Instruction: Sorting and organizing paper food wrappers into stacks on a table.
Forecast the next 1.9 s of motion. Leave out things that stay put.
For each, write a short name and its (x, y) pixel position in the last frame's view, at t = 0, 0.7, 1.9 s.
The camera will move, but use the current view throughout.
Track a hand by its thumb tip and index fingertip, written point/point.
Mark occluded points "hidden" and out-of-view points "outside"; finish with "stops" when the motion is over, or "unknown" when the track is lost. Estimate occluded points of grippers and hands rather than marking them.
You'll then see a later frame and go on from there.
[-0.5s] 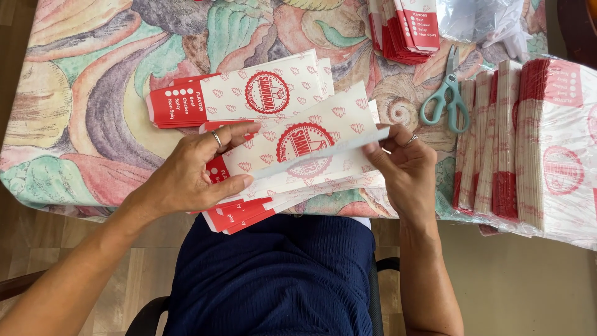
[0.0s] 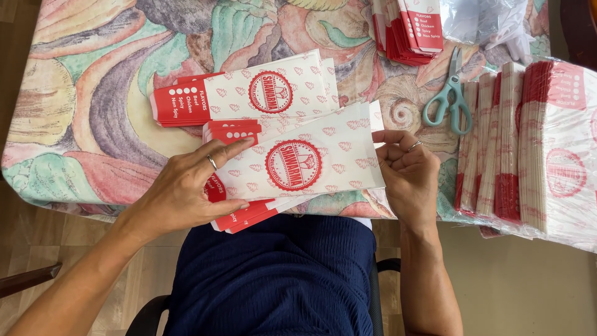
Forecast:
red and white shawarma paper wrapper: (294, 163) (79, 171) (71, 195)
left hand: (246, 205)/(249, 139) (48, 250)/(16, 172) (66, 273)/(53, 195)
right hand: (371, 152)/(369, 156) (389, 151)/(382, 148) (378, 149)/(377, 144)

